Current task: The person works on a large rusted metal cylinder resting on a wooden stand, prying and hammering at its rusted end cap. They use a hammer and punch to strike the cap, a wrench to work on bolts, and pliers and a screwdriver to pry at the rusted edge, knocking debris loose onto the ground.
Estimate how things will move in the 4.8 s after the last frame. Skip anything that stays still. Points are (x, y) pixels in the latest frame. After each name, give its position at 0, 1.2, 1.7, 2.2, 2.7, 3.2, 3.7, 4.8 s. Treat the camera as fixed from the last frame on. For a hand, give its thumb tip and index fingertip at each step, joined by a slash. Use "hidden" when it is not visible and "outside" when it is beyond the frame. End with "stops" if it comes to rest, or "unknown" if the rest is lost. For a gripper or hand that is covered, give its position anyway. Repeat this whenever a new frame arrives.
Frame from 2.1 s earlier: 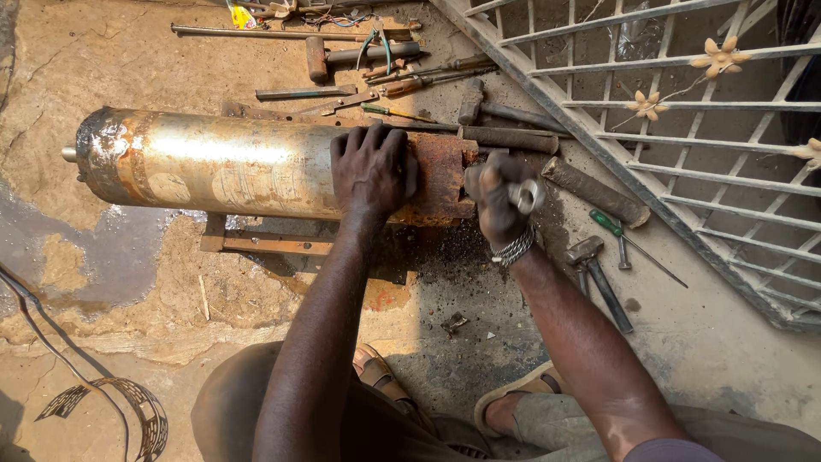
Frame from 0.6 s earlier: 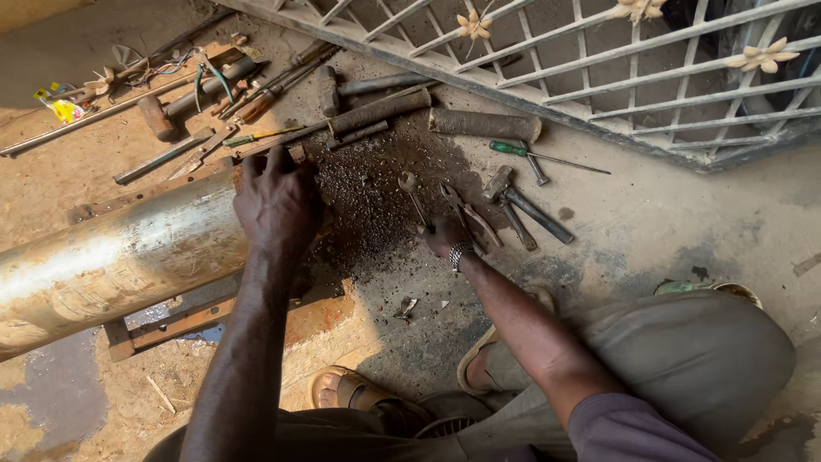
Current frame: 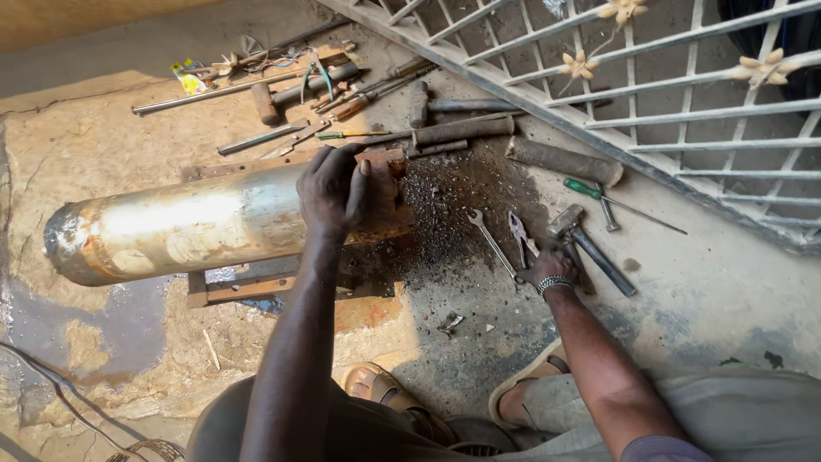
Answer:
pink-handled pliers: (523, 239) (452, 137) (457, 130) (451, 134) (448, 228) (461, 214) (490, 125) (459, 194)
left hand: (364, 162)/(361, 151) (441, 100)/(447, 52) (427, 74)/(428, 39) (423, 79)/(418, 70) (363, 126)/(354, 130) (359, 122)/(350, 141) (358, 118)/(350, 141) (356, 116)/(351, 142)
right hand: (518, 268)/(547, 242) (478, 122)/(454, 130) (443, 127)/(431, 89) (400, 147)/(413, 83) (412, 256)/(416, 247) (445, 260)/(451, 256) (474, 156)/(487, 66) (429, 231)/(418, 201)

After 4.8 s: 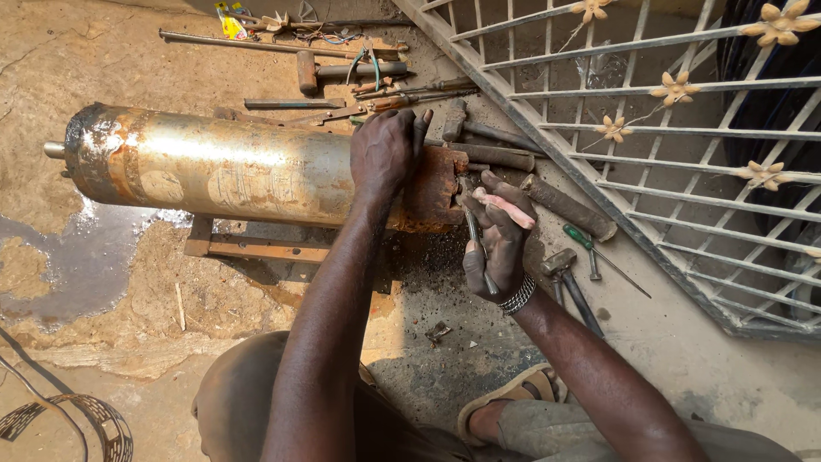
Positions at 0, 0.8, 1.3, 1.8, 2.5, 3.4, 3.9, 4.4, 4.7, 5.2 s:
pink-handled pliers: (482, 213) (499, 124) (485, 159) (545, 149) (500, 180) (487, 131) (479, 236) (511, 127) (477, 132) (480, 136)
right hand: (474, 237)/(489, 205) (509, 108)/(503, 58) (480, 189)/(476, 141) (547, 166)/(589, 79) (497, 207)/(494, 168) (498, 116)/(503, 46) (468, 262)/(477, 266) (533, 120)/(559, 32) (479, 114)/(475, 50) (488, 104)/(483, 48)

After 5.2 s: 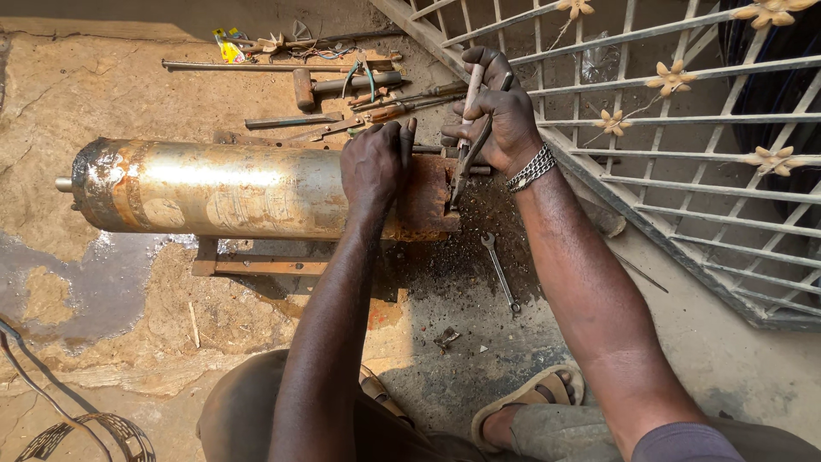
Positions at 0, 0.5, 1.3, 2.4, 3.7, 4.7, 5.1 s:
pink-handled pliers: (471, 141) (479, 141) (468, 244) hidden (552, 282) (561, 282) (561, 282)
left hand: (411, 123)/(396, 144) (409, 122)/(395, 144) (417, 133)/(400, 137) (438, 184)/(439, 183) (417, 189)/(426, 188) (429, 196)/(431, 188) (425, 185)/(426, 190)
right hand: (476, 109)/(467, 54) (479, 129)/(481, 74) (450, 277)/(452, 263) (475, 260)/(492, 208) (532, 290)/(527, 256) (514, 296)/(512, 242) (498, 289)/(500, 238)

